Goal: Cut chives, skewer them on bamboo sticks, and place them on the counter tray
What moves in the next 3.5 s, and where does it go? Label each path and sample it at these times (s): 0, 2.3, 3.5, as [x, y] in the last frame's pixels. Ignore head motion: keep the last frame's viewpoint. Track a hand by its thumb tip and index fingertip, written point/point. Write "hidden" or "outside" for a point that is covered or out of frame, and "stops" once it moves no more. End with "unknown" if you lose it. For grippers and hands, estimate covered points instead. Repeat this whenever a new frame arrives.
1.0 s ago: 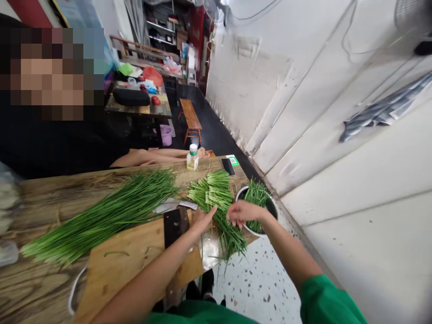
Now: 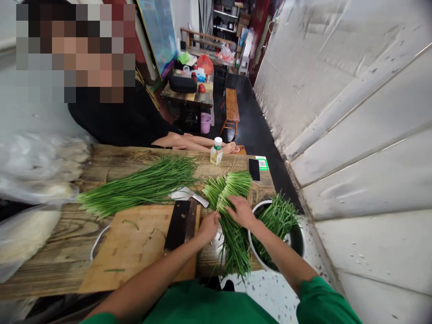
black cleaver: [181, 225] [180, 229] [181, 247]
right hand: [229, 206]/[228, 197] [161, 277]/[172, 263] [170, 286]/[173, 282]

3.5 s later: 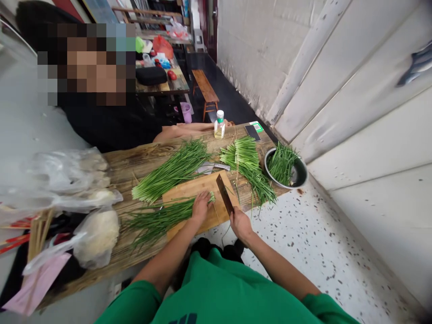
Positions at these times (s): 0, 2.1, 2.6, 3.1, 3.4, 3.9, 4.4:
black cleaver: [225, 195] [224, 193] [232, 198] [233, 198] [233, 199] [253, 206] [244, 203]
bamboo skewer of chives: [169, 217] [166, 216] [173, 216] [170, 224] [185, 212] [258, 185] [202, 198]
left hand: [213, 201]/[212, 194] [214, 204]/[211, 204] [217, 213]/[215, 216] [203, 217]/[202, 219] [177, 239]/[172, 236] [235, 208]/[230, 209] [176, 221]/[179, 223]
right hand: [232, 213]/[232, 212] [232, 211]/[233, 210] [241, 215]/[240, 214] [244, 215]/[243, 213] [246, 215]/[243, 214] [265, 225]/[262, 225] [254, 227]/[253, 229]

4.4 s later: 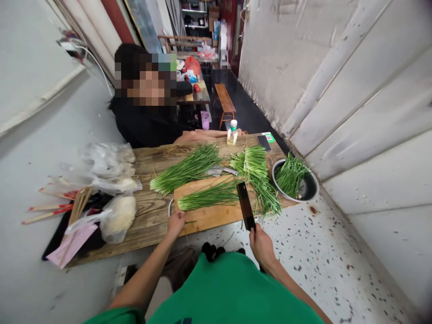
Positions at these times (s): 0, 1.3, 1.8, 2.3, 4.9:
black cleaver: [246, 206] [207, 198] [208, 196] hidden [271, 213]
bamboo skewer of chives: [208, 196] [208, 197] [206, 198] [195, 201] [254, 156]
left hand: [183, 213]/[185, 216] [200, 203]/[201, 192] [200, 203]/[202, 193] [182, 220]/[179, 223] [225, 173]/[225, 179]
right hand: [253, 230]/[251, 231] [213, 218]/[213, 217] [213, 214]/[215, 212] unknown

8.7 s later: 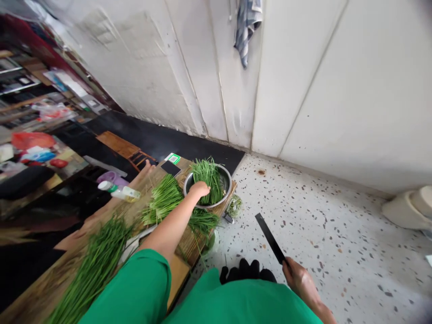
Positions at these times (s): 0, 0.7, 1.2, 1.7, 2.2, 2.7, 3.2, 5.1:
black cleaver: [271, 239] [173, 294] [160, 279] [160, 274] [159, 273] [157, 275] [158, 279] [135, 301]
bamboo skewer of chives: hidden [86, 301] [86, 301] [88, 299] outside hidden hidden hidden
right hand: [284, 265]/[282, 266] [191, 311]/[194, 294] [173, 300]/[175, 281] [174, 298]/[176, 280] [174, 298]/[175, 279] [176, 300]/[174, 280] [178, 302]/[174, 282] [149, 323]/[155, 316]

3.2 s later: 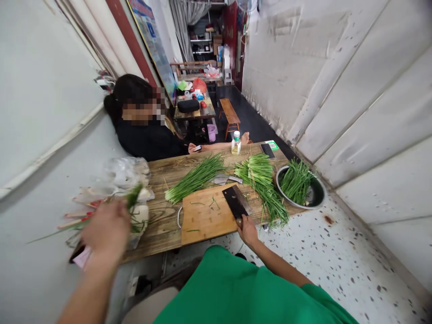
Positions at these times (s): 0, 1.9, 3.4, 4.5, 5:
black cleaver: [236, 203] [226, 202] [238, 206] [249, 201] [255, 203]
bamboo skewer of chives: hidden hidden [183, 215] [195, 190] [234, 184]
right hand: [240, 227]/[242, 215] [230, 219]/[232, 220] [245, 225]/[245, 225] [255, 217]/[254, 217] [258, 218]/[257, 218]

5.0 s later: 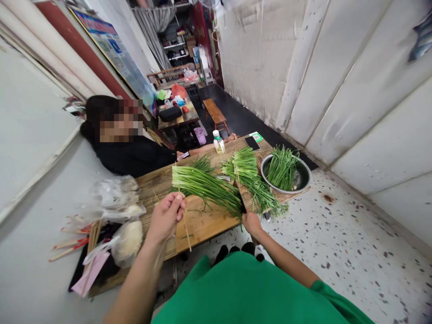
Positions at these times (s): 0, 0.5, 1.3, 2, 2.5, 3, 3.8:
black cleaver: [241, 200] [234, 200] [203, 206] [197, 209] [197, 206] [198, 204] [214, 210]
bamboo skewer of chives: [206, 187] [205, 197] [204, 206] [201, 207] [198, 208] [186, 214] [186, 207]
right hand: [244, 214]/[245, 214] [240, 218]/[242, 220] [210, 224]/[212, 225] [203, 225]/[206, 225] unknown

